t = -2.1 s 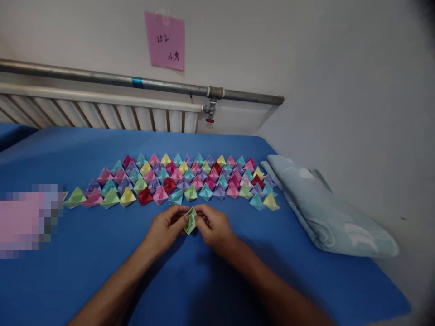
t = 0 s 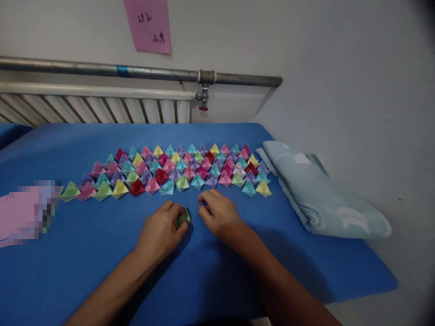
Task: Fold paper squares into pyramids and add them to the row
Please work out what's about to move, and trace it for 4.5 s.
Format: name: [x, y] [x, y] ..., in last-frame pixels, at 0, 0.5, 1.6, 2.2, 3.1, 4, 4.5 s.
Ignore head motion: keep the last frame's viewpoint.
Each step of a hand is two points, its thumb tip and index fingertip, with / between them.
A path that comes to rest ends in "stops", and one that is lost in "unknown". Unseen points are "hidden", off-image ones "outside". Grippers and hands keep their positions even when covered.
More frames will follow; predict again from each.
left hand: [182, 220]/[184, 216] [181, 217]/[182, 216] [182, 217]/[179, 222] [180, 217]/[176, 227] [179, 219]/[173, 228] [180, 220]/[174, 226] [173, 220]/[169, 219]
right hand: [201, 204]/[196, 204] [230, 219]/[224, 219] [254, 240]/[253, 250] [254, 241]/[251, 249] [252, 241]/[248, 248] [248, 242]/[245, 250] [236, 230]/[231, 235]

